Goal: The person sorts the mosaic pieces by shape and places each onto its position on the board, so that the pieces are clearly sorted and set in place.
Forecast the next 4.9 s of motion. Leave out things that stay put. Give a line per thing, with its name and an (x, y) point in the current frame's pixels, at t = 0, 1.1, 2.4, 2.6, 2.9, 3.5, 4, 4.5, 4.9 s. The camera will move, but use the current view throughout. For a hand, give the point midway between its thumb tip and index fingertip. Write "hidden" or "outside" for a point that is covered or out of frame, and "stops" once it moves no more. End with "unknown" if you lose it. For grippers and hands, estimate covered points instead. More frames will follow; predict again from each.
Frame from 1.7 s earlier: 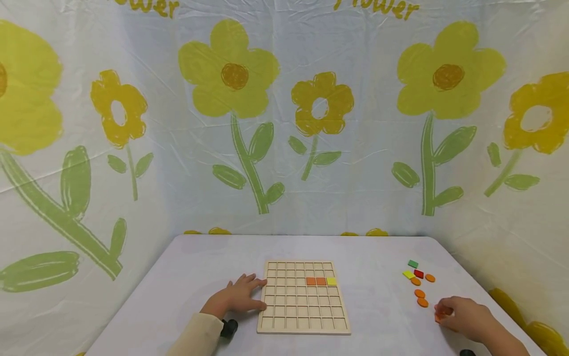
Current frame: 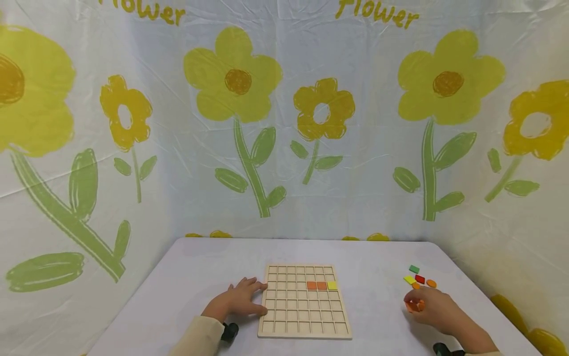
orange square tile: (413, 306) (361, 288) (319, 280) (316, 279) (308, 281) (302, 285) stops
right hand: (408, 312) (362, 294) (318, 285) (314, 285) (308, 284) (301, 287) stops

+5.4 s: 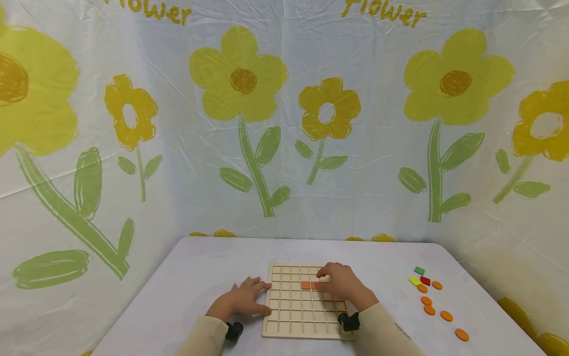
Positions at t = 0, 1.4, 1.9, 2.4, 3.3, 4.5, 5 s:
yellow square tile: (415, 281) (415, 281) hidden hidden (414, 281) (406, 284) (395, 285)
right hand: (319, 284) (371, 278) (389, 279) (403, 281) (414, 286) (409, 289) (397, 290)

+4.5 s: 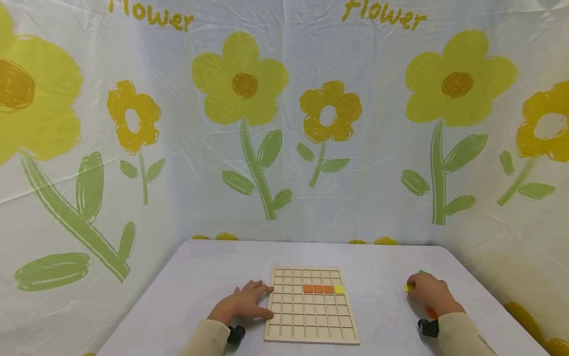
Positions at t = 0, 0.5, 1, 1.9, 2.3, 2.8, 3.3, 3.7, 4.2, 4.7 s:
yellow square tile: (409, 288) (398, 288) (381, 286) (352, 282) (338, 282) (320, 282) (309, 284) (301, 286) stops
right hand: (412, 293) (400, 293) (382, 292) (352, 287) (338, 286) (320, 287) (309, 289) (301, 289) stops

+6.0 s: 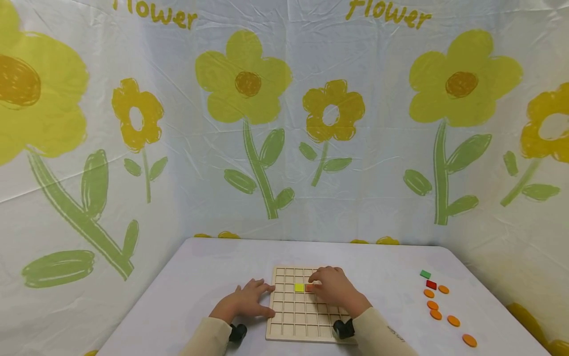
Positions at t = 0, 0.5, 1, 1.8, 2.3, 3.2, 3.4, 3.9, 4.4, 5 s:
red square tile: (431, 285) (431, 285) (431, 285) hidden hidden (431, 282) (432, 283) (430, 282) (430, 281) (411, 277)
right hand: (309, 289) (334, 285) (361, 283) (400, 281) (417, 281) (433, 289) (434, 291) (434, 291) (432, 289) (411, 283)

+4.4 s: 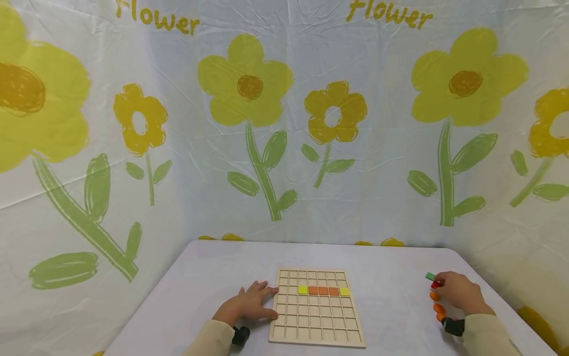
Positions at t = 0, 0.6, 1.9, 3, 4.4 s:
red square tile: (437, 284) (416, 279) (350, 278) (317, 282) (293, 289)
right hand: (438, 292) (416, 286) (351, 283) (316, 286) (293, 292)

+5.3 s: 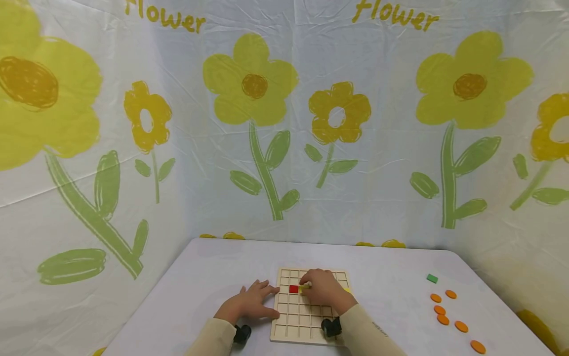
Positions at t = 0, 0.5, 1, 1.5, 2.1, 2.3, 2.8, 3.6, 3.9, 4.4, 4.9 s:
right hand: (303, 290) (313, 288) (335, 284) (360, 282) (379, 278) (385, 276) (402, 275) (420, 279) (426, 281) (431, 282) (430, 285)

